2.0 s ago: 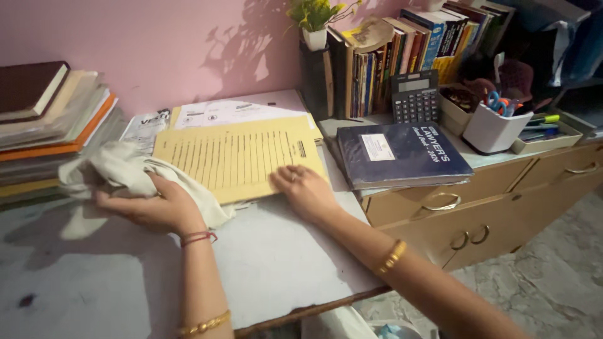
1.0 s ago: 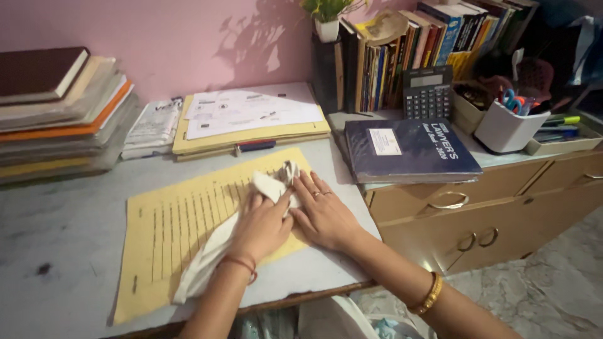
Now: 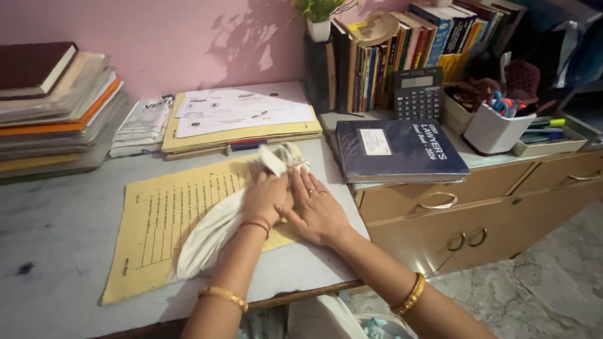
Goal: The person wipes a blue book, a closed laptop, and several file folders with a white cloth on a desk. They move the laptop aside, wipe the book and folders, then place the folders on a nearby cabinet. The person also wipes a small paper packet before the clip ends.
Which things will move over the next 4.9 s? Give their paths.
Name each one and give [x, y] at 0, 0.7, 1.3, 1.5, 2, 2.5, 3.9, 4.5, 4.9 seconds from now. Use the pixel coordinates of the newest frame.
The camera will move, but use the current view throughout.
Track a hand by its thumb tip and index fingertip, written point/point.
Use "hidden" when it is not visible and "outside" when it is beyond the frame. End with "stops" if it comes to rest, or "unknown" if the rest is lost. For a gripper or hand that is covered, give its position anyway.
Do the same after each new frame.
white cloth: [236, 209] [143, 254] [241, 255] [227, 243] [175, 223] [138, 272] [248, 227] [210, 236] [195, 258]
yellow file folder with printed lines: [203, 217] [209, 225] [198, 238] [197, 234] [209, 225] [210, 226] [376, 165] [380, 158] [380, 158]
white envelope: hidden hidden hidden hidden hidden hidden [240, 199] [240, 199] [227, 203]
left hand: [287, 188]/[286, 177] [173, 263]/[160, 252] [294, 249]/[288, 234] [283, 222]/[277, 209] [186, 198]/[182, 182] [135, 266]/[127, 255] [247, 244]/[243, 226] [156, 214]/[154, 192] [128, 238]/[121, 220]
right hand: [279, 208]/[299, 170] [285, 205]/[299, 176] [294, 205]/[297, 180] [295, 206]/[296, 180] [294, 207]/[299, 181] [292, 201]/[320, 169] [470, 141]/[465, 135] [382, 158]/[384, 141] [234, 244]/[230, 201]

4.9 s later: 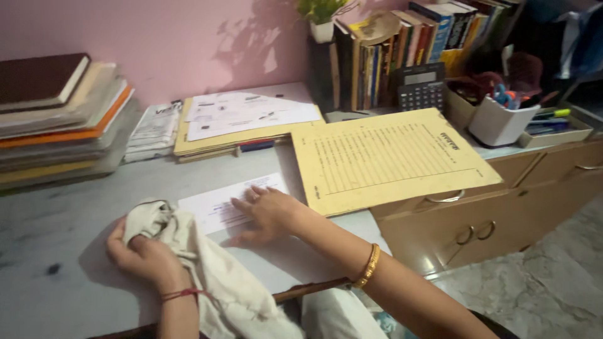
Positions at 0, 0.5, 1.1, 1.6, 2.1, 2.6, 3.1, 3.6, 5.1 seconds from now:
white cloth: [203, 259] [196, 265] [203, 259] [202, 258] [208, 214] [240, 212] [295, 230] [317, 234] [334, 249]
yellow file folder with printed lines: [386, 160] [386, 160] [386, 160] [386, 160] [386, 160] [386, 160] [375, 146] [392, 155] [410, 155]
white envelope: [234, 204] [232, 225] [270, 143] [367, 144] [369, 141] [369, 141] [366, 132] [385, 142] [403, 138]
left hand: [137, 239]/[130, 222] [122, 245]/[112, 230] [122, 243]/[115, 229] [134, 235]/[130, 220] [162, 168]/[160, 157] [210, 159]/[218, 151] [308, 143]/[297, 153] [318, 157]/[318, 154] [351, 174]/[349, 168]
right hand: [241, 244]/[236, 202] [256, 250]/[250, 228] [301, 151]/[281, 132] [371, 154]/[373, 138] [262, 159]/[263, 154] [255, 146]/[257, 132] [378, 139]/[427, 118] [413, 164]/[431, 157] [432, 163]/[449, 160]

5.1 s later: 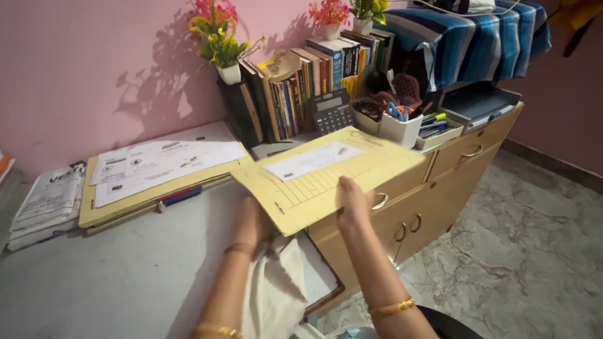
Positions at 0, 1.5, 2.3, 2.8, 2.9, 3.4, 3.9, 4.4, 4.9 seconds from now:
white cloth: [275, 287] [254, 275] outside outside outside outside outside outside outside
yellow file folder with printed lines: [322, 175] [304, 168] [190, 223] outside outside outside outside outside outside
white envelope: [313, 161] [294, 157] [176, 201] outside outside outside outside outside outside
blue lawyer's handbook: hidden hidden [280, 250] [174, 316] [173, 313] [176, 305] [175, 310] [171, 305] [183, 309]
left hand: [274, 207]/[272, 201] [229, 204]/[233, 219] [190, 266]/[201, 259] outside outside outside outside outside outside
right hand: [342, 178]/[357, 171] [311, 175]/[311, 176] [231, 231]/[226, 227] outside outside outside outside/[100, 329] outside/[99, 326] outside/[115, 326]

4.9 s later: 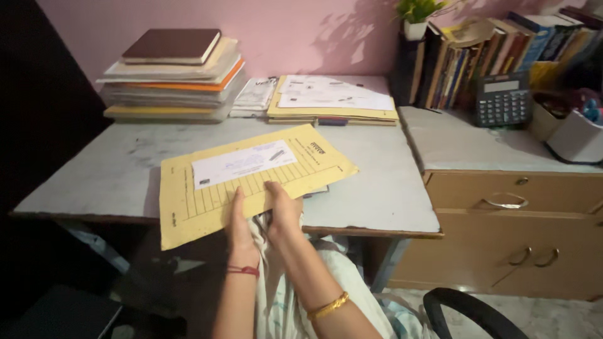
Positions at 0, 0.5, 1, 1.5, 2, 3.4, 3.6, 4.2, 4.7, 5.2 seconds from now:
white cloth: [266, 250] [308, 265] [396, 290] [481, 325] [552, 312] outside outside outside outside outside
yellow file folder with printed lines: [250, 179] [286, 183] [368, 200] [440, 218] [484, 225] outside outside outside outside outside
white envelope: [243, 164] [281, 165] [366, 182] [443, 194] [483, 197] outside outside outside outside outside
blue lawyer's handbook: [318, 190] [372, 211] hidden hidden hidden hidden hidden outside outside outside
left hand: [239, 192]/[239, 184] [288, 207]/[291, 196] [386, 226]/[391, 219] [488, 248]/[485, 237] [554, 245]/[537, 231] outside outside outside outside outside
right hand: [268, 183]/[277, 178] [320, 200]/[332, 191] [424, 227]/[425, 221] [536, 258]/[522, 250] outside/[590, 251] outside outside outside outside outside

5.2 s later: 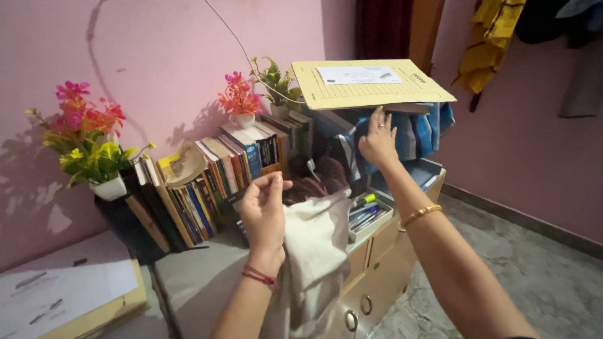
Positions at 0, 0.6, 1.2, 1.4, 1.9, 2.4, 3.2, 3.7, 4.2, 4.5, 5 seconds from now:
white cloth: [313, 250] [292, 239] [176, 316] outside outside outside outside outside outside outside outside
stack of yellow folders with white envelopes: [66, 292] [66, 292] [66, 292] [66, 292] [66, 292] [66, 292] [66, 292] outside outside outside outside
blue striped cloth cover: [391, 134] [393, 110] [431, 109] stops
left hand: [277, 178]/[280, 176] [247, 198]/[251, 193] [120, 241]/[126, 239] [30, 281]/[45, 286] outside outside outside outside outside outside outside
right hand: [365, 136]/[380, 105] [371, 106]/[378, 92] [200, 273]/[199, 272] [133, 321]/[144, 327] outside/[65, 307] outside/[48, 313] outside outside/[16, 332] [45, 322]/[12, 302] [41, 328]/[16, 311] outside

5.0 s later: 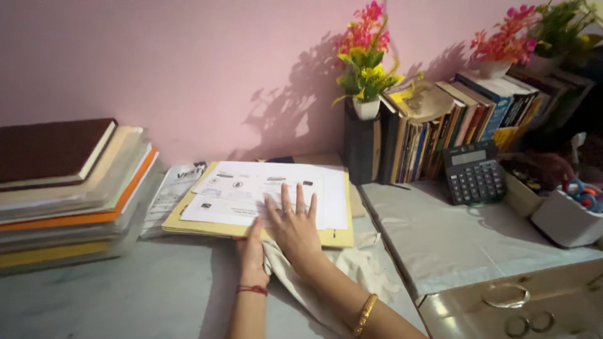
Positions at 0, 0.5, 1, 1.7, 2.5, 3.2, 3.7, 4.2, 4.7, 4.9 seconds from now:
white cloth: [325, 278] [340, 285] [426, 311] outside outside outside outside outside outside outside
stack of yellow folders with white envelopes: [264, 200] [271, 193] [382, 157] outside outside outside outside outside outside outside
left hand: [259, 219]/[253, 211] [270, 222]/[265, 207] [382, 204]/[373, 186] outside outside outside outside outside outside outside
right hand: [275, 222]/[268, 194] [290, 228]/[281, 202] [410, 221]/[408, 181] outside outside outside outside outside outside outside

